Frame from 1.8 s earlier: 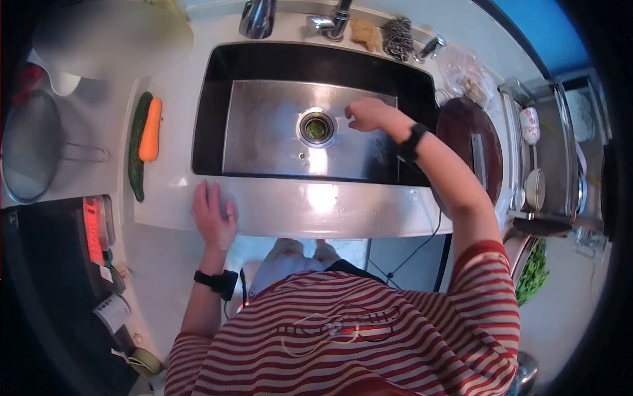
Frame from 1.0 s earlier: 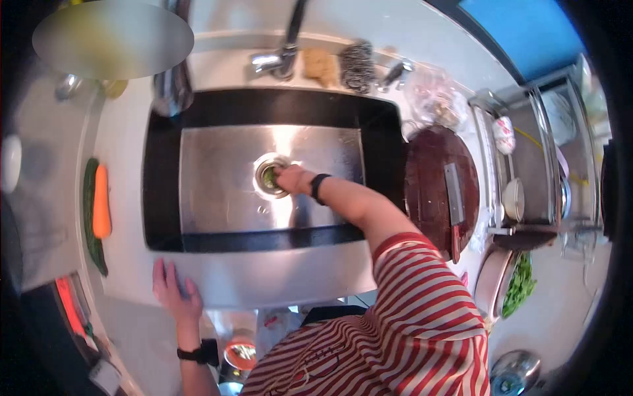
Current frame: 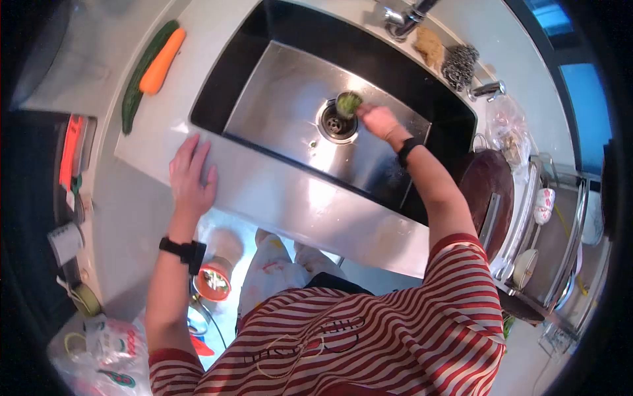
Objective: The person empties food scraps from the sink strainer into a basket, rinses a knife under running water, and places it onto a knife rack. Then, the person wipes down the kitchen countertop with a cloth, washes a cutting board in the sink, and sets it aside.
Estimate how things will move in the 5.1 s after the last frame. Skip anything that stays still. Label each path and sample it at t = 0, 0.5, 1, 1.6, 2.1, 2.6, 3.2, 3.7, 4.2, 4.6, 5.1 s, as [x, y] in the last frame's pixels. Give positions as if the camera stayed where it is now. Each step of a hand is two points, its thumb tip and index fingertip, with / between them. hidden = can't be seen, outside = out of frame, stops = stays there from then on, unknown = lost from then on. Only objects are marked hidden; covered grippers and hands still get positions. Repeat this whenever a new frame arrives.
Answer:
round metal sink strainer: [348, 104] [176, 255] [199, 299] [216, 283] [227, 287] [213, 291] [191, 279] [205, 251] [330, 212] [357, 216] [406, 213]
left hand: [211, 165]/[205, 141] [165, 243]/[180, 221] [190, 303]/[193, 297] [219, 278]/[210, 282] [224, 284]/[221, 285] [210, 287]/[211, 288] [182, 286]/[186, 269] [183, 265]/[199, 209] [288, 220]/[315, 149] [302, 200]/[351, 130] [327, 155]/[398, 92]
right hand: [365, 115]/[360, 111] [221, 251]/[198, 253] [198, 274]/[185, 266] [299, 206]/[320, 182] [304, 205]/[323, 183] [339, 193]/[356, 171] [295, 214]/[309, 191] [292, 233]/[309, 207] [298, 273]/[308, 231] [315, 261]/[350, 224] [323, 252]/[359, 210]

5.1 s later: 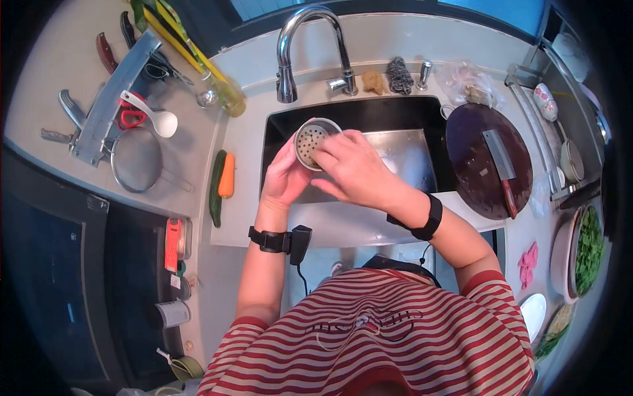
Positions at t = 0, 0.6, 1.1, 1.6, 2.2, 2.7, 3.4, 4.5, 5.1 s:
round metal sink strainer: [316, 143] [322, 134] [328, 126] [334, 142] [330, 131] [332, 124] [356, 141] [355, 170] [355, 170]
left hand: [294, 143]/[312, 123] [304, 129]/[312, 108] [318, 134]/[316, 107] [320, 146]/[323, 115] [319, 141]/[314, 107] [322, 133]/[316, 101] [307, 169]/[300, 155] [298, 274]/[288, 265] [322, 378]/[316, 376]
right hand: [324, 185]/[312, 153] [350, 155]/[334, 131] [336, 163]/[331, 146] [347, 165]/[348, 157] [347, 141]/[335, 116] [336, 151]/[327, 139] [365, 148]/[365, 148] [312, 249]/[310, 251] [309, 358]/[313, 365]

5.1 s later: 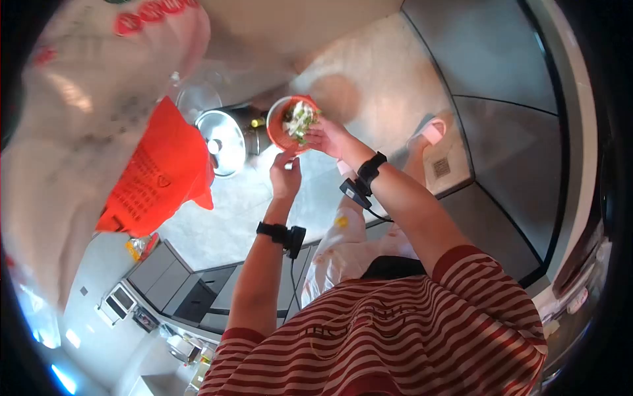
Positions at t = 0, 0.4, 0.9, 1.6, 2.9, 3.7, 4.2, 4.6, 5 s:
left hand: [297, 156]/[294, 145] [301, 151]/[303, 126] [293, 128]/[294, 129] [289, 134]/[287, 132] unknown
right hand: [317, 111]/[305, 124] [311, 114]/[300, 123] [298, 126]/[297, 126] [299, 132]/[302, 119] unknown

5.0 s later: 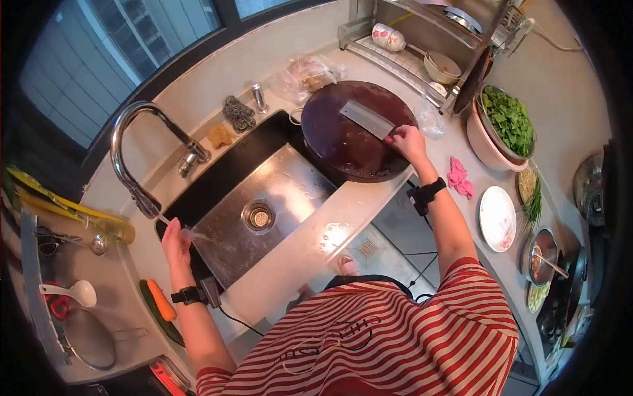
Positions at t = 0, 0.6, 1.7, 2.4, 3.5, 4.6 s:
cleaver with red-brown handle: [374, 124] [267, 167] [176, 230] [173, 247] [160, 254] hidden
left hand: [177, 219]/[177, 217] [219, 276]/[214, 276] [215, 282]/[214, 281] [215, 283]/[215, 283] [184, 240]/[181, 235] [216, 302]/[213, 299]
right hand: [395, 134]/[397, 129] [295, 181]/[303, 172] [185, 216]/[181, 223] [179, 237]/[178, 233] [165, 235]/[162, 217] unknown

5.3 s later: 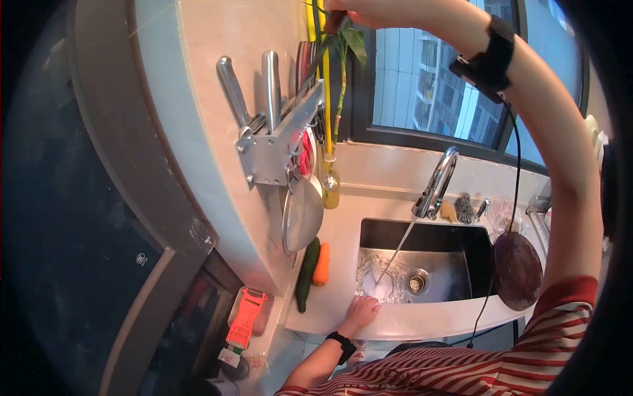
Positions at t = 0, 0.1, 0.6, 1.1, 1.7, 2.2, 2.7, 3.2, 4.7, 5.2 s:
cleaver with red-brown handle: [318, 54] [302, 52] [291, 79] hidden hidden hidden hidden hidden hidden hidden
round dark wooden cutting board: [517, 270] [517, 270] [517, 270] [517, 270] [517, 270] [521, 271] [522, 271] [483, 268] [417, 271] [417, 273]
chrome gooseneck faucet: [439, 178] [439, 178] [439, 178] [439, 178] [439, 178] [439, 178] [439, 178] [439, 178] [422, 201] [436, 208]
right hand: [352, 15]/[355, 9] [325, 11]/[318, 9] [303, 53]/[293, 50] unknown

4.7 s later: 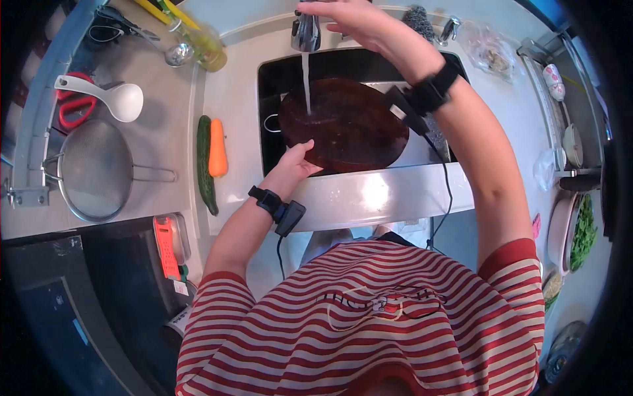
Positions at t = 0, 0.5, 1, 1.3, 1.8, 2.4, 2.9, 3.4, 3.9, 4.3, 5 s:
chrome gooseneck faucet: [308, 25] [334, 31] [330, 34] [330, 34] [330, 34] [330, 34] [330, 34] [330, 34] [330, 34] [330, 34] [334, 43]
left hand: [312, 138]/[315, 140] [313, 142]/[314, 143] [308, 141]/[315, 144] [302, 140]/[313, 143] [302, 139]/[313, 145] [296, 138]/[313, 140] [297, 139]/[312, 143] [298, 106]/[307, 109] [329, 75]/[332, 81] [302, 82]/[309, 85] [342, 42]/[338, 30]
right hand: [302, 7]/[310, 2] [327, 6]/[325, 12] [335, 69]/[327, 73] [325, 139]/[319, 134] [357, 93]/[357, 94] [324, 162]/[323, 150] [326, 80]/[318, 85] [321, 74]/[316, 76] [364, 67]/[356, 71] [323, 70]/[317, 75] [405, 101]/[406, 107]

